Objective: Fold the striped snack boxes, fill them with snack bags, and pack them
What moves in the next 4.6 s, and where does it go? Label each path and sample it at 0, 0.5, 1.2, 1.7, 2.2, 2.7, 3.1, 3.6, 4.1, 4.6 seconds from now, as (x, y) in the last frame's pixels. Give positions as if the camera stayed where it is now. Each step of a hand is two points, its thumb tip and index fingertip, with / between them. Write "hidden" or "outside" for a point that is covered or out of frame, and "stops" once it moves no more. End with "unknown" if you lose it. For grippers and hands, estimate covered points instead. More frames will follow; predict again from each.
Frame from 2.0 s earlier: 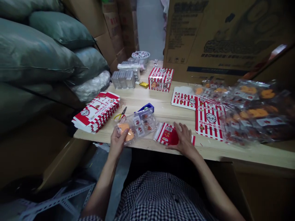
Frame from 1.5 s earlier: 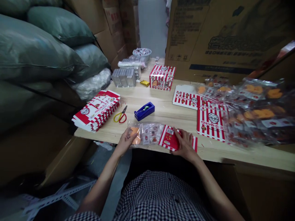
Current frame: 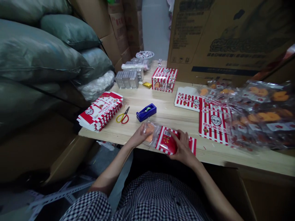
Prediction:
red and white striped snack box: (176, 142) (171, 143) (174, 131) (174, 134) (170, 134) (172, 136) (173, 137) (170, 168) (169, 171) (170, 173)
left hand: (154, 133)/(152, 125) (151, 132)/(154, 129) (165, 127)/(162, 118) (162, 124)/(167, 114) (163, 126)/(163, 117) (160, 123)/(165, 117) (166, 124)/(169, 119) (163, 145)/(166, 137) (164, 145)/(166, 141) (166, 149)/(169, 146)
right hand: (169, 153)/(169, 131) (165, 152)/(167, 130) (164, 139)/(187, 124) (191, 129)/(187, 123) (182, 129)/(181, 127) (183, 127)/(182, 125) (191, 128)/(183, 123) (189, 151)/(180, 140) (186, 151)/(178, 147) (185, 151)/(181, 147)

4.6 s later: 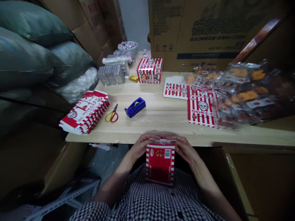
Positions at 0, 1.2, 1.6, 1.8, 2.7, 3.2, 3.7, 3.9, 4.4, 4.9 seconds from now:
red and white striped snack box: (160, 163) (163, 169) (163, 165) (163, 165) (163, 168) (162, 170) (161, 173) (162, 167) (163, 128) (160, 130)
left hand: (156, 141)/(159, 138) (158, 143)/(160, 141) (158, 138)/(161, 137) (158, 137)/(160, 136) (160, 140)/(157, 139) (152, 150)/(158, 142) (152, 151)/(159, 147) (146, 136)/(149, 134) (132, 108)/(128, 111) (126, 113)/(125, 116)
right hand: (174, 140)/(170, 137) (170, 145)/(167, 142) (169, 138)/(166, 135) (169, 138)/(166, 136) (165, 139)/(167, 139) (173, 149)/(168, 145) (167, 150)/(161, 145) (170, 145)/(164, 141) (173, 129)/(168, 124) (172, 130)/(167, 126)

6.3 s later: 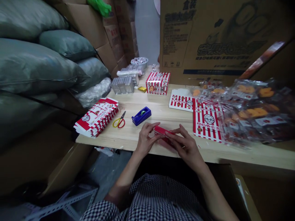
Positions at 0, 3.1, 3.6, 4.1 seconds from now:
left hand: (164, 135)/(161, 124) (162, 147)/(164, 142) (103, 120)/(99, 122) unknown

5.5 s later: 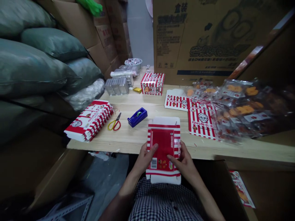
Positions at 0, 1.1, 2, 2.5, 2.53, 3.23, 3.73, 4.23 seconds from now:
red and white striped snack box: (164, 150) (166, 164) (164, 158) (166, 166) (165, 166) (163, 156) (160, 139) (157, 135)
left hand: (159, 146)/(159, 140) (154, 146)/(154, 136) (151, 142)/(151, 130) (151, 147)/(152, 139) (151, 146)/(152, 139) (138, 136)/(134, 128) (75, 115)/(74, 117) (83, 119)/(83, 122)
right hand: (168, 154)/(172, 140) (173, 150)/(173, 140) (172, 146)/(175, 134) (173, 150)/(176, 140) (173, 150)/(175, 141) (171, 141)/(175, 134) (155, 126)/(158, 121) (90, 122)/(91, 122)

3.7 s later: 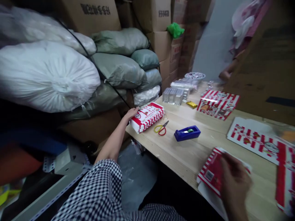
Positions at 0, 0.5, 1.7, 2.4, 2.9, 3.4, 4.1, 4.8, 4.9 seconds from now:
red and white striped snack box: (221, 178) (217, 170) (217, 170) (217, 170) (217, 170) (217, 170) (217, 170) (223, 200) (227, 208)
stack of flat striped boxes: (147, 117) (147, 118) (152, 126) (148, 121) (147, 119) stops
left hand: (140, 109)/(138, 110) (142, 114)/(140, 116) (144, 121)/(144, 119) (154, 125)/(153, 124) (140, 113)/(140, 112) (139, 111)/(138, 109) (195, 148)/(194, 145) (213, 164)/(225, 172) (215, 171)/(218, 167)
right hand: (217, 158)/(222, 153) (146, 119)/(146, 118) (153, 115)/(159, 105) unknown

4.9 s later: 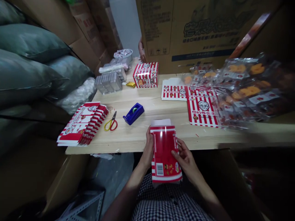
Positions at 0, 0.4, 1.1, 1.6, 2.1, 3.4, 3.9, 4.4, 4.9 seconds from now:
red and white striped snack box: (165, 153) (167, 166) (165, 166) (161, 170) (161, 173) (160, 180) (159, 177) (159, 182) (157, 181)
left hand: (152, 135)/(156, 128) (149, 145)/(147, 134) (151, 146)/(153, 141) (148, 142)/(150, 145) (148, 146)/(146, 136) (152, 151)/(157, 149) (154, 146)/(158, 146) (152, 151)/(157, 151) (148, 153)/(154, 152)
right hand: (174, 150)/(175, 137) (176, 162)/(178, 149) (177, 154)/(179, 140) (171, 144)/(171, 142) (169, 145)/(169, 141) (169, 152)/(171, 153) (166, 146)/(164, 144) (167, 152)/(161, 148) (164, 149)/(160, 147)

